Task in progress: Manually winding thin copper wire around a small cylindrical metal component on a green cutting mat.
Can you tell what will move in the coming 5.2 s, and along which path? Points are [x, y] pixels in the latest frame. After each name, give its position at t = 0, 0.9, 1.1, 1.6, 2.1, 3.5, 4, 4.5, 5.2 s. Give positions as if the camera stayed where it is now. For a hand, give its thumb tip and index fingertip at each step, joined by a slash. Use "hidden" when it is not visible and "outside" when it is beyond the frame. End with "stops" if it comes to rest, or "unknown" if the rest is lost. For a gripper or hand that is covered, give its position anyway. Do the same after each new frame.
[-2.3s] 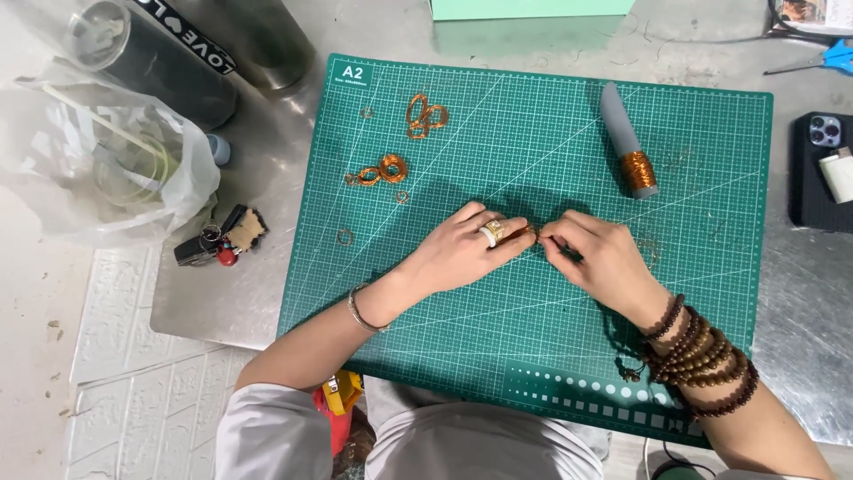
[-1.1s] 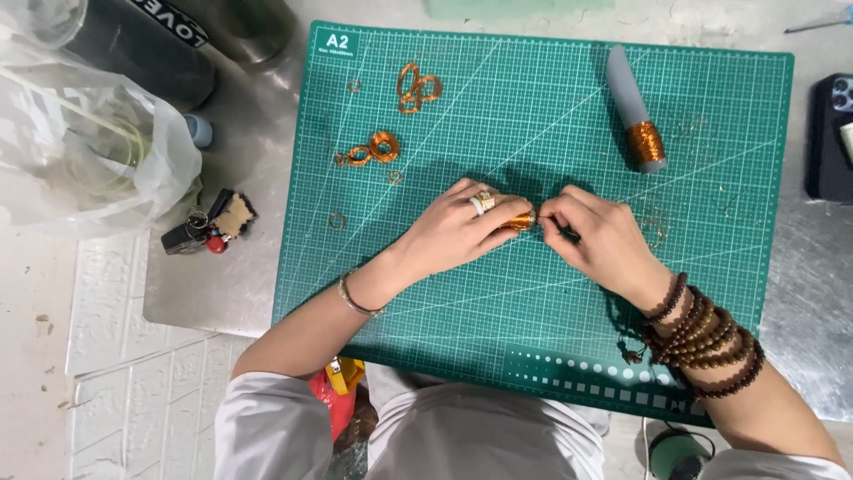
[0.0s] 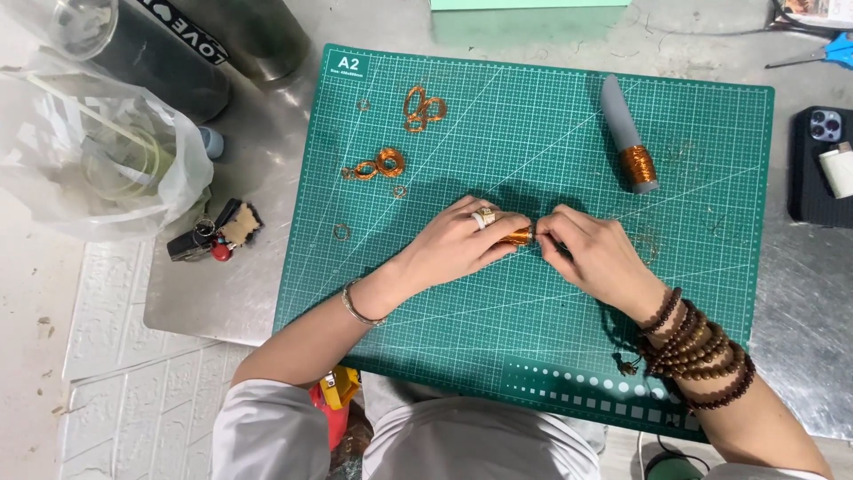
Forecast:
thin loose copper wire: [537, 231] [538, 243] [537, 244] [528, 246] [530, 244] [532, 258] hidden hidden hidden
left hand: [515, 248]/[526, 223] [527, 250]/[531, 239] [526, 248]/[532, 245] [521, 247]/[525, 250] [494, 229]/[497, 234] [472, 194]/[471, 198] stops
right hand: [540, 235]/[541, 238] [545, 244]/[538, 244] [541, 245]/[532, 242] [537, 253]/[527, 248] [541, 247]/[532, 248] [668, 458]/outside unknown

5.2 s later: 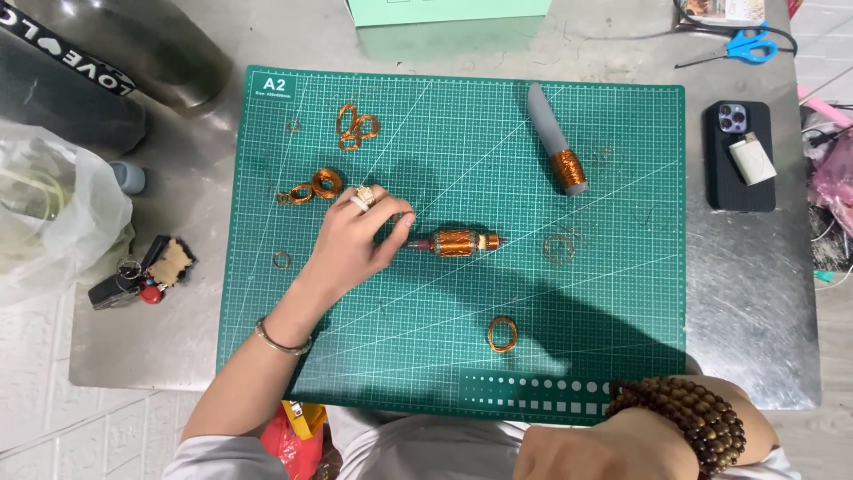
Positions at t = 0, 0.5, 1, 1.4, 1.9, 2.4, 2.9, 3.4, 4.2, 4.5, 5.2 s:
thin loose copper wire: hidden hidden [488, 254] [490, 243] [504, 235] [519, 198] [505, 236] [496, 239] [501, 267] stops
left hand: [411, 214]/[413, 217] [411, 214]/[412, 216] [418, 290]/[411, 283] outside outside [389, 176]/[402, 175] [439, 234]/[446, 214] [449, 258]/[450, 233] [449, 267]/[448, 243] [448, 271]/[445, 251] [451, 279]/[449, 245]
right hand: outside outside [519, 253]/[509, 251] [508, 243]/[490, 238] [526, 234]/[509, 232] [534, 196]/[517, 196] [511, 238]/[505, 237] [499, 240]/[495, 240] [511, 275]/[499, 274] [512, 272]/[504, 273] [509, 280]/[509, 286]

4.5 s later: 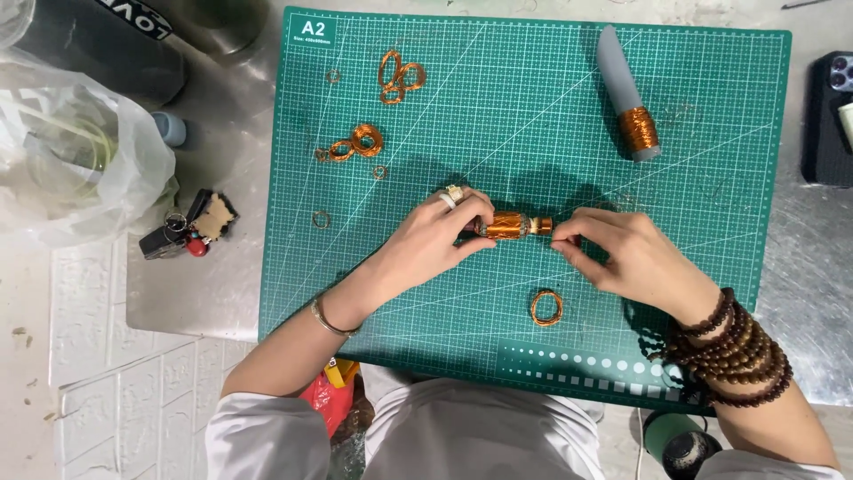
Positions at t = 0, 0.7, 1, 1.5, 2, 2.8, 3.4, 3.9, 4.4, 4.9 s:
thin loose copper wire: [552, 241] [553, 247] [552, 243] [561, 240] [560, 242] [559, 239] [557, 250] [550, 246] [547, 220] [537, 217]
left hand: [491, 243]/[489, 222] [494, 251]/[494, 215] [283, 191]/[450, 128] [386, 247]/[526, 148] [473, 314]/[560, 229] [489, 246]/[497, 217] [489, 235]/[492, 211] [488, 226]/[491, 203] [484, 224]/[510, 210] [486, 225]/[511, 210]
right hand: [562, 248]/[553, 249] [558, 257]/[558, 263] [553, 257]/[554, 259] [567, 250]/[570, 254] [566, 251]/[565, 257] [563, 247]/[559, 247] [561, 257]/[559, 261] [558, 252]/[552, 254] [550, 224]/[549, 225] [540, 223]/[543, 223]

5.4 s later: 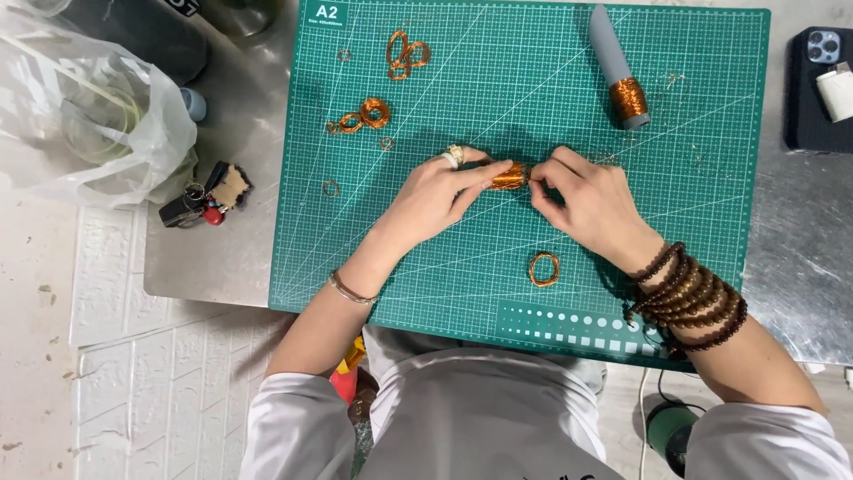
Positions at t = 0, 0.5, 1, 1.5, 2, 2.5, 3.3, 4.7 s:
thin loose copper wire: [532, 177] [552, 170] [552, 176] [538, 179] [533, 178] stops
left hand: [486, 181]/[506, 169] [488, 178]/[507, 161] [506, 188]/[520, 167] stops
right hand: [532, 180]/[536, 182] [550, 171]/[552, 173] [553, 179]/[557, 179] [543, 183]/[543, 184] [531, 182]/[530, 183] stops

